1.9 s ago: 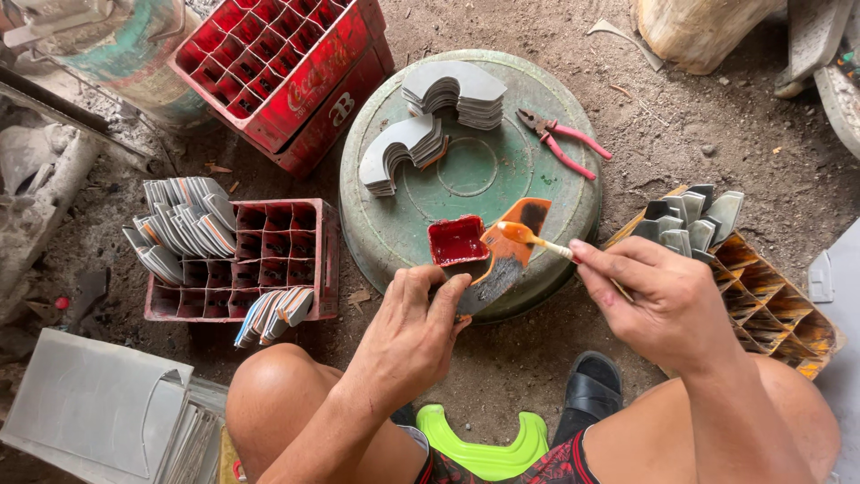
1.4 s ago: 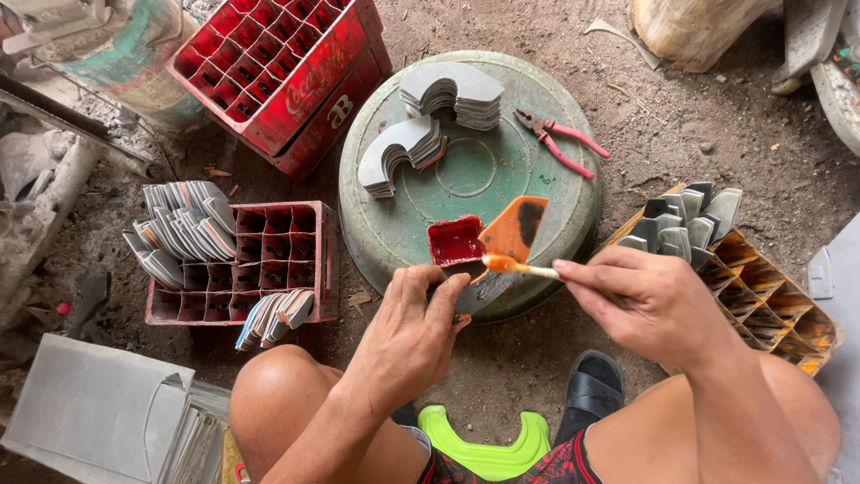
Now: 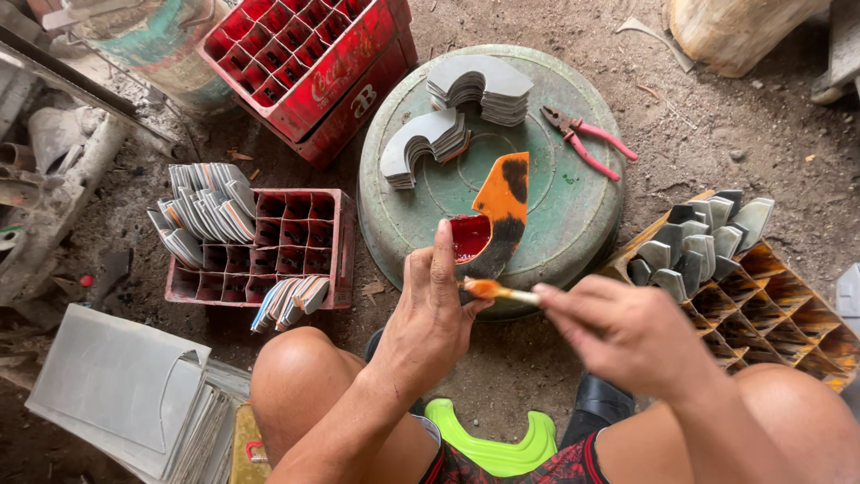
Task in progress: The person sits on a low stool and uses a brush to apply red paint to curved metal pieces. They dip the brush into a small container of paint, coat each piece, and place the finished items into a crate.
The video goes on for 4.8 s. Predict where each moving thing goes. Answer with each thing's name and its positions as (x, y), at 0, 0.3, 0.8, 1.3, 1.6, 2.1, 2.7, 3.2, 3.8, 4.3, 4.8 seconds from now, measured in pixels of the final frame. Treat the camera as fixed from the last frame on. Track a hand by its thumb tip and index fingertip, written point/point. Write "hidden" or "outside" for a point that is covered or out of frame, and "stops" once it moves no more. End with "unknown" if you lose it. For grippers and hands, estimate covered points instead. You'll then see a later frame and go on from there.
toothbrush with orange-stained bristles: (532, 298) (538, 296) (529, 307) (540, 212) (494, 240) (490, 251) (504, 242) (536, 224) (527, 247) (539, 240) (551, 230)
orange and black curved metal piece: (504, 231) (509, 236) (530, 303) (445, 251) (360, 244) (371, 246) (401, 276) (459, 285) (471, 289) (461, 284) (458, 283)
left hand: (481, 298)/(439, 224) (484, 302)/(445, 223) (503, 351)/(469, 224) (468, 298)/(460, 272) (388, 278)/(380, 251) (396, 287)/(388, 255) (408, 297)/(425, 282) (454, 324)/(488, 300) (465, 337)/(498, 313) (458, 336)/(491, 303) (466, 330)/(494, 300)
right hand: (555, 312)/(540, 285) (560, 303)/(547, 277) (538, 333)/(533, 292) (533, 256)/(543, 230) (500, 245)/(498, 235) (492, 259)/(495, 249) (528, 248)/(514, 253) (545, 254)/(540, 226) (546, 271)/(535, 236) (543, 269)/(539, 232) (557, 257)/(556, 224)

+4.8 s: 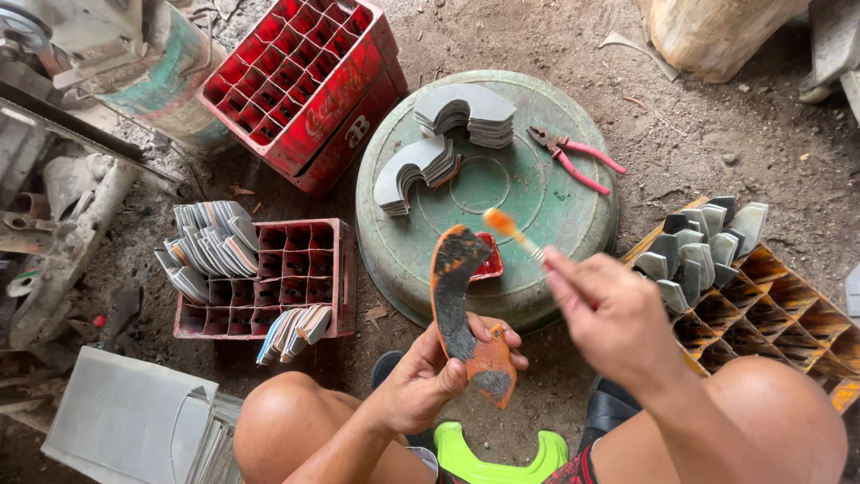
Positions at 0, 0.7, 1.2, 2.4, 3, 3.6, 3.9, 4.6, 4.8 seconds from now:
toothbrush with orange-stained bristles: (542, 257) (539, 294) (571, 257) (541, 269) (530, 283) (527, 278) (510, 300) (528, 286) (613, 225)
orange and black curved metal piece: (453, 316) (468, 303) (471, 301) (466, 300) (467, 305) (454, 299) (460, 298) (468, 302) (499, 316)
left hand: (462, 363)/(489, 330) (439, 329)/(444, 295) (441, 332)/(444, 293) (432, 329)/(439, 295) (435, 333)/(438, 296) (436, 333)/(432, 295) (437, 333)/(432, 296) (438, 339)/(440, 300) (475, 357)/(475, 313)
right hand: (550, 283)/(546, 251) (562, 310)/(549, 282) (580, 285)/(571, 256) (559, 289)/(552, 263) (556, 293)/(548, 267) (545, 302)/(537, 279) (529, 313)/(519, 288) (550, 299)/(541, 276) (580, 276)/(591, 223)

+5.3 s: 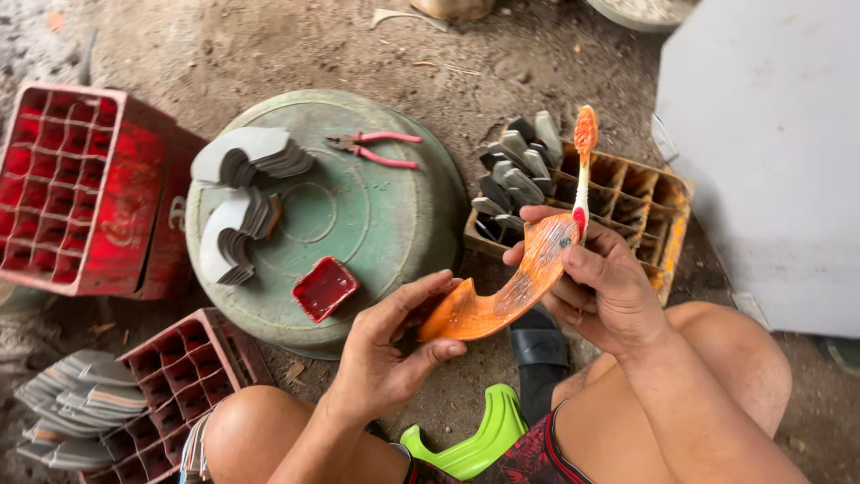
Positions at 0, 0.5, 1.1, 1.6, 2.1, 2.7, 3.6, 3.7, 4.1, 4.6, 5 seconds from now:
toothbrush with orange-stained bristles: (582, 191) (775, 175) (733, 166) (722, 175) (716, 171) (523, 187) (441, 200) (425, 208) (349, 232) (350, 241) (343, 260)
orange and black curved metal piece: (508, 301) (504, 249) (511, 254) (518, 252) (509, 248) stops
bunch of light gray curved metal pieces: (218, 229) (218, 229) (218, 229) (218, 229) (218, 229) (218, 229) (207, 235) (201, 246) (234, 331) (326, 336) (334, 343)
left hand: (464, 352)/(446, 275) (487, 260)/(464, 216) (508, 258)/(469, 220) (519, 250)/(484, 245) (486, 260)/(456, 261) (214, 273)/(188, 277) (210, 261)/(193, 273) (198, 269)/(177, 279) (266, 346)/(262, 357) (316, 373)/(317, 381) (322, 371)/(327, 369)
right hand: (576, 249)/(530, 215) (705, 216)/(711, 189) (675, 223)/(695, 176) (671, 228)/(685, 184) (659, 228)/(674, 183) (507, 239)/(508, 206) (439, 249)/(446, 219) (423, 254)/(433, 229) (346, 282)/(360, 263) (344, 290)/(354, 278) (340, 287)/(354, 301)

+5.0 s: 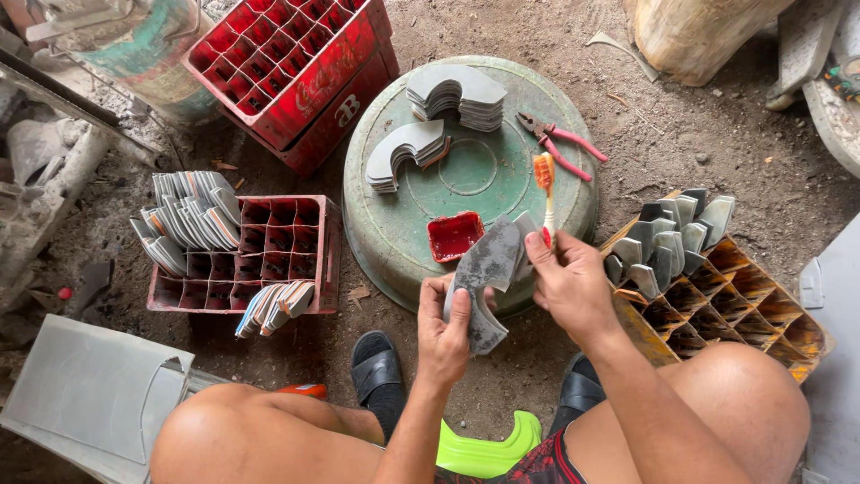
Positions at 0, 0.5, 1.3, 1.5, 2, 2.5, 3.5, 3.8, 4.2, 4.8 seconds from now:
toothbrush with orange-stained bristles: (548, 212) (561, 183) (487, 205) (508, 200) (478, 235) (481, 241) (472, 242) (488, 248) (495, 230) (469, 269)
bunch of light gray curved metal pieces: (486, 276) (440, 264) (462, 257) (472, 269) (359, 278) (369, 270) (367, 266) (408, 270) (420, 279) (419, 283)
dark mottled curved metal piece: (484, 262) (530, 233) (486, 205) stops
left hand: (461, 292)/(458, 293) (442, 283)/(446, 285) (459, 296)/(456, 280) (472, 320)/(465, 287) (380, 319)/(364, 296) (389, 320)/(375, 297) (385, 311)/(370, 276) (408, 325)/(413, 282) (414, 342)/(422, 292) (413, 355)/(420, 299)
right hand: (533, 233)/(527, 251) (546, 210)/(549, 213) (465, 243)/(464, 210) (486, 239)/(479, 212) (490, 242)/(479, 231) (491, 240)/(477, 233) (499, 242)/(486, 249) (511, 273)/(501, 251) (507, 253)/(499, 229) (493, 288)/(482, 259)

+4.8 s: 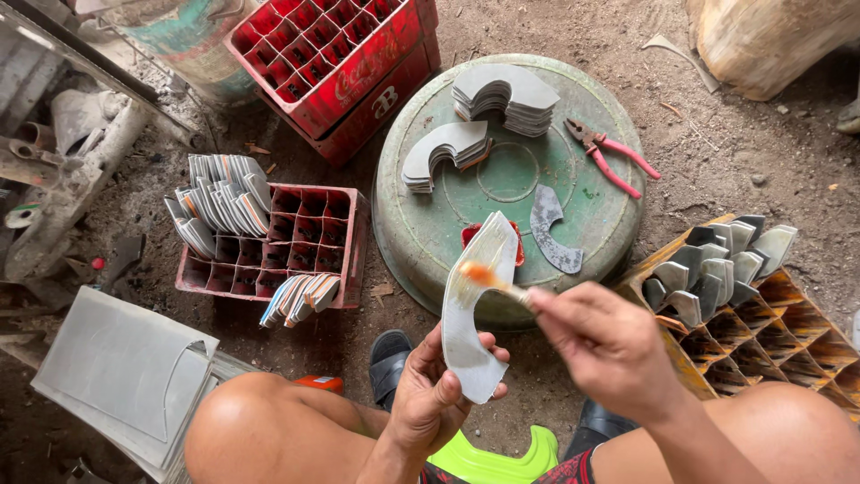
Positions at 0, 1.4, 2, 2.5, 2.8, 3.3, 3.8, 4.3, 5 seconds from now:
toothbrush with orange-stained bristles: (520, 294) (540, 316) (511, 338) (530, 288) (521, 281) (555, 249) (519, 296) (538, 246) (526, 302)
bunch of light gray curved metal pieces: (462, 304) (458, 308) (467, 307) (460, 309) (455, 305) (446, 303) (445, 305) (450, 304) (490, 264)
left hand: (451, 380)/(459, 317) (444, 376)/(455, 320) (443, 373)/(463, 313) (440, 372)/(457, 310) (442, 373)/(450, 312) (436, 375)/(437, 323) (436, 377)/(439, 323) (438, 381)/(439, 325) (446, 323)/(449, 293)
right hand: (544, 317)/(536, 286) (566, 328)/(550, 301) (544, 352)/(519, 328) (556, 319)/(538, 293) (547, 309)/(533, 280) (564, 284)/(557, 256) (552, 307)/(537, 277) (556, 276)/(548, 246) (558, 326)/(534, 298)

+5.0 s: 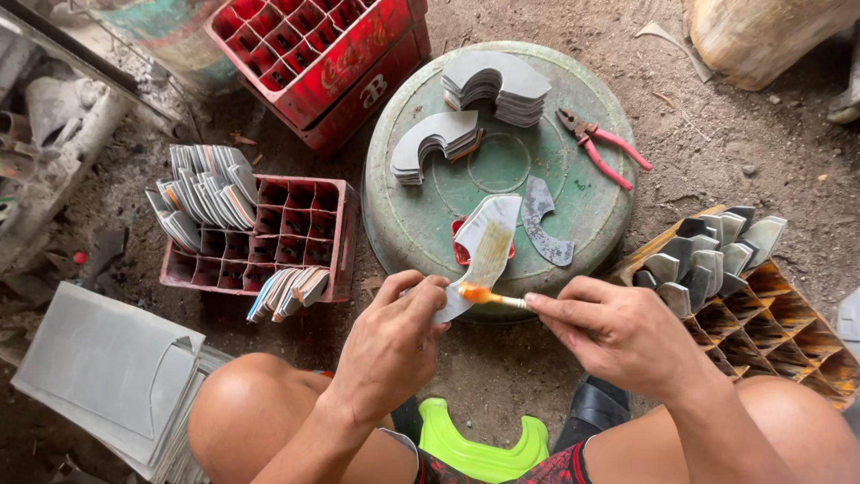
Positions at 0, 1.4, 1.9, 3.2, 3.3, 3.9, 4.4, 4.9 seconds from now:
toothbrush with orange-stained bristles: (520, 304) (534, 258) (577, 229) (505, 283) (484, 314) (593, 255) (518, 319) (518, 220)
bunch of light gray curved metal pieces: (484, 266) (486, 274) (484, 277) (457, 254) (454, 253) (473, 275) (494, 332) (461, 280)
left hand: (439, 327)/(443, 297) (443, 335)/(446, 288) (441, 340)/(441, 294) (444, 319)/(407, 285) (445, 316)/(405, 284) (444, 333)/(419, 291) (469, 362)/(436, 269) (479, 323)/(473, 285)
right hand: (553, 328)/(528, 300) (548, 293)/(534, 263) (586, 253)/(583, 227) (527, 312)/(509, 287) (516, 328)/(495, 303) (544, 297)/(548, 269) (521, 358)/(524, 332) (504, 268)/(519, 240)

